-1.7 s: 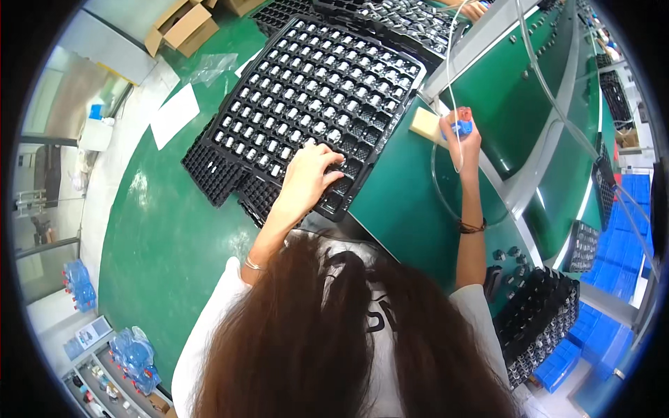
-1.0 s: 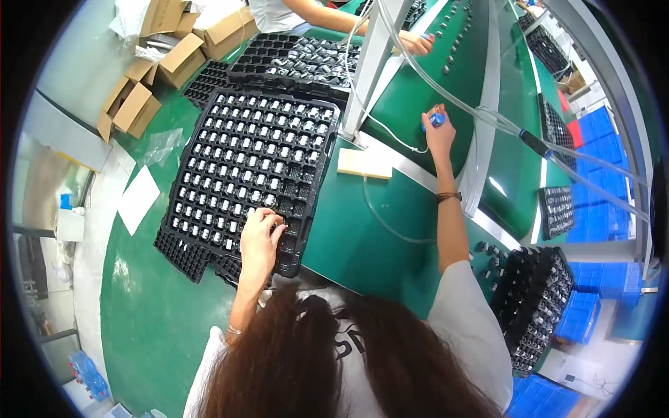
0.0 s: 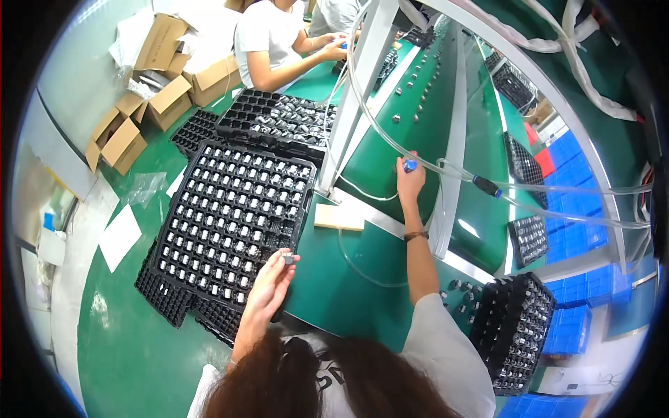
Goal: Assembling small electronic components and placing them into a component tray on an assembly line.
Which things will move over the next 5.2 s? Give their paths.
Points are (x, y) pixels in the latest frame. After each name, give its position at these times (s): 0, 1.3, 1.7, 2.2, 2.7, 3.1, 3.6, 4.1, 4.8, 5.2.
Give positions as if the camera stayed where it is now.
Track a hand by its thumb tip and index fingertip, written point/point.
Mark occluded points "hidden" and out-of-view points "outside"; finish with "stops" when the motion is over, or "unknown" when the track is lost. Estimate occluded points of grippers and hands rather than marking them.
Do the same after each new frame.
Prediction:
blue and orange hand tool with air tube: (410, 164) (334, 246) (352, 208) (347, 208) (347, 208) (350, 202) (411, 171) (406, 170) (344, 228) (341, 228)
small gray and silver component: (289, 258) (313, 253) hidden hidden hidden hidden hidden hidden (397, 168) (397, 168)
small gray and silver component: hidden hidden hidden hidden hidden hidden (296, 202) (298, 219) (324, 233) (321, 233)
left hand: (280, 258)/(287, 249) (316, 255)/(313, 241) (269, 239)/(265, 228) (300, 211)/(292, 204) (294, 210)/(291, 206) (291, 211)/(286, 210) (289, 199)/(290, 204) (289, 215)/(299, 210) (323, 234)/(324, 228) (322, 236)/(322, 228)
right hand: (400, 160)/(408, 159) (333, 236)/(321, 237) (341, 208)/(349, 203) (351, 237)/(366, 213) (348, 231)/(361, 209) (337, 203)/(348, 195) (400, 167)/(409, 165) (396, 166)/(406, 163) (341, 220)/(332, 217) (336, 222)/(329, 218)

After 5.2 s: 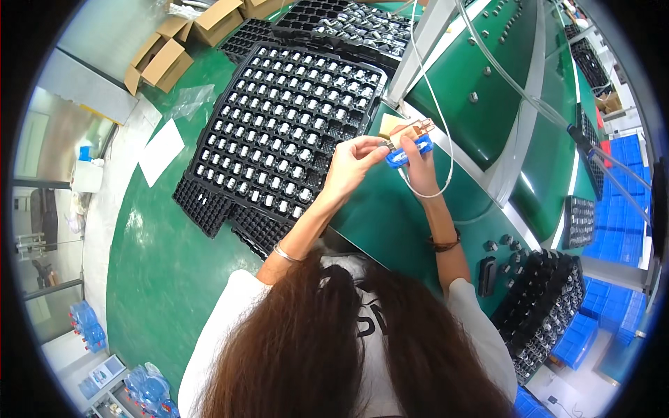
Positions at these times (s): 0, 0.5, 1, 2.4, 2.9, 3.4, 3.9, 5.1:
blue and orange hand tool with air tube: (409, 146) (421, 128) (416, 127) (464, 88) (449, 128) (417, 145) (418, 129) (485, 101)
small gray and silver component: (388, 145) hidden hidden hidden (488, 90) stops
small gray and silver component: hidden hidden hidden (408, 139) (409, 136) (396, 148) hidden hidden
left hand: (386, 151)/(386, 143) (342, 111)/(337, 111) (340, 108)/(332, 108) (377, 146)/(380, 140) (395, 143)/(399, 134) (391, 150)/(391, 138) (327, 122)/(321, 119) (385, 151)/(391, 148)
right hand: (405, 138)/(397, 132) (401, 133)/(424, 119) (414, 161)/(435, 141) (456, 90)/(470, 90) (452, 114)/(445, 110) (413, 136)/(409, 130) (409, 145)/(438, 127) (473, 95)/(486, 97)

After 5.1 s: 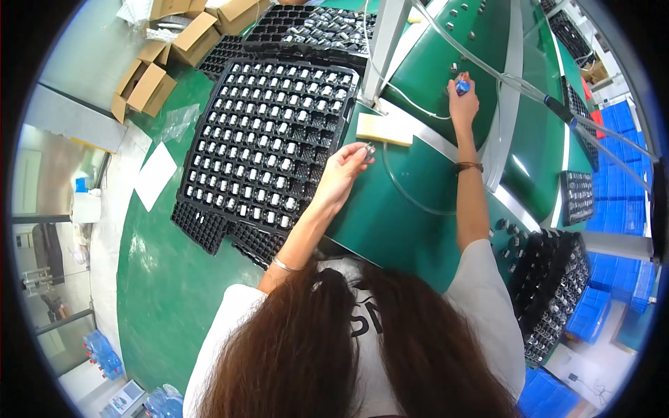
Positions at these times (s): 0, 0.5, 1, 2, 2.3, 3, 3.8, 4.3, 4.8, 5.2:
blue and orange hand tool with air tube: (462, 87) (392, 147) (383, 149) (398, 124) (438, 101) (418, 127) (393, 152) (398, 125) (391, 121) (391, 121)
small gray and silver component: (369, 149) (371, 147) (361, 150) hidden hidden (452, 81) stops
small gray and silver component: hidden hidden hidden (307, 142) (325, 143) (372, 144) (370, 150) hidden hidden hidden
left hand: (363, 151)/(370, 147) (370, 151)/(372, 143) (364, 153)/(364, 143) (294, 133)/(304, 135) (316, 140)/(322, 137) (365, 144)/(370, 137) (366, 154)/(370, 147) (322, 159)/(318, 143) (283, 174)/(279, 162) (286, 164)/(282, 163)
right hand: (450, 82)/(463, 82) (388, 139)/(382, 132) (376, 143)/(373, 135) (384, 133)/(405, 116) (424, 96)/(434, 95) (419, 116)/(412, 113) (391, 141)/(385, 136) (383, 123)/(390, 118) (401, 138)/(420, 120) (407, 149)/(423, 135)

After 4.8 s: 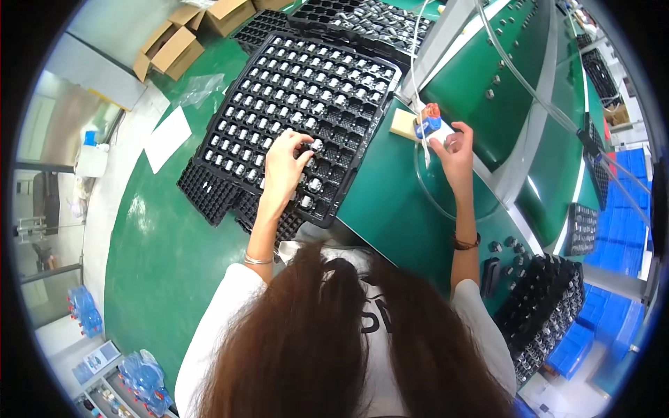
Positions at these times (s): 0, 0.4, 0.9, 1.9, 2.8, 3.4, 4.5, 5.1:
blue and orange hand tool with air tube: (429, 122) (429, 122) (437, 114) (424, 146) (436, 124) (433, 125) (436, 141) (436, 124)
small gray and silver component: (316, 144) (335, 140) (359, 136) (409, 142) hidden hidden (492, 97) (492, 97)
small gray and silver component: hidden hidden hidden hidden hidden (327, 154) (402, 145) hidden
left hand: (310, 154)/(308, 141) (315, 145)/(310, 143) (320, 131)/(330, 133) (397, 148)/(399, 138) (312, 170)/(305, 164) (310, 146)/(316, 149) (393, 148)/(396, 140) (323, 177)/(320, 164)
right hand: (431, 140)/(452, 126) (436, 152)/(452, 141) (423, 109)/(437, 105) (421, 135)/(414, 129) (414, 130)/(436, 121) (415, 133)/(439, 118) (434, 131)/(428, 124) (420, 121)/(429, 119)

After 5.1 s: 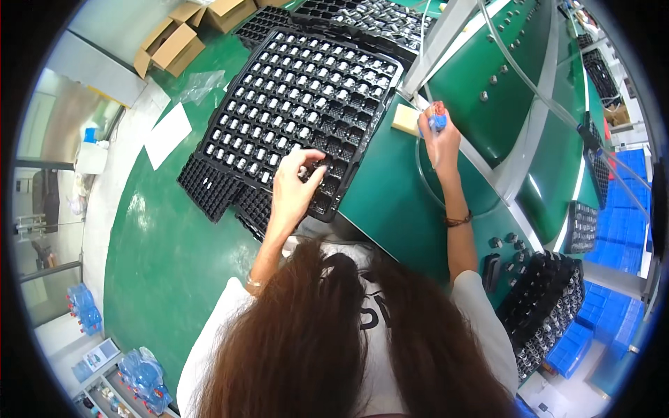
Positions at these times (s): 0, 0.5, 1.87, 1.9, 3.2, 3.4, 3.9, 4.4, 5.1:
blue and orange hand tool with air tube: (437, 119) (429, 119) (465, 113) (456, 117) (432, 119) (429, 117) (425, 119) (484, 103) (425, 139)
small gray and silver component: hidden hidden (404, 135) (403, 135) hidden hidden hidden hidden (494, 83)
small gray and silver component: hidden hidden hidden hidden (302, 170) (301, 169) (321, 168) (343, 167) (402, 141)
left hand: (325, 170)/(322, 157) (316, 181)/(313, 177) (389, 138)/(394, 133) (391, 138)/(397, 132) (305, 173)/(298, 167) (294, 175)/(290, 173) (299, 170)/(295, 169) (314, 161)/(323, 161) (393, 144)/(399, 134)
right hand: (422, 116)/(431, 114) (436, 146)/(459, 131) (465, 101)/(463, 98) (457, 106)/(454, 101) (414, 119)/(430, 112) (420, 133)/(446, 117) (425, 141)/(445, 129) (471, 96)/(478, 99) (429, 126)/(419, 123)

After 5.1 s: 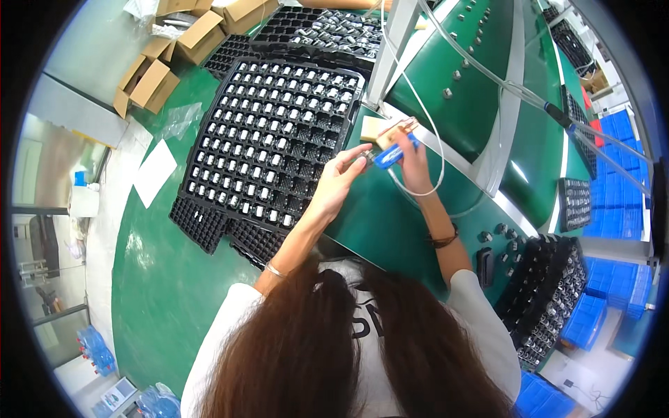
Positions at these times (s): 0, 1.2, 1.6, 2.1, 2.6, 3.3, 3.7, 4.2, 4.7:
blue and orange hand tool with air tube: (396, 147) (404, 126) (401, 125) (420, 114) (459, 95) (388, 160) (379, 163) (405, 124) (397, 126)
small gray and silver component: (371, 155) hidden hidden hidden hidden (446, 86) stops
small gray and silver component: (287, 219) (288, 221) (294, 207) (319, 179) (342, 159) (364, 161) (358, 159) hidden hidden
left hand: (364, 159)/(370, 147) (293, 222)/(285, 218) (288, 208)/(287, 209) (310, 175)/(317, 169) (339, 159)/(344, 153) (357, 163)/(359, 154) (356, 165)/(355, 154) (283, 220)/(274, 216) (273, 214)/(268, 216)
right hand: (399, 134)/(389, 132) (393, 139)/(413, 121) (415, 160)/(429, 147) (407, 110)/(419, 107) (448, 90)/(456, 90) (385, 150)/(374, 151) (376, 154)/(367, 150) (387, 127)/(400, 120) (411, 160)/(424, 142)

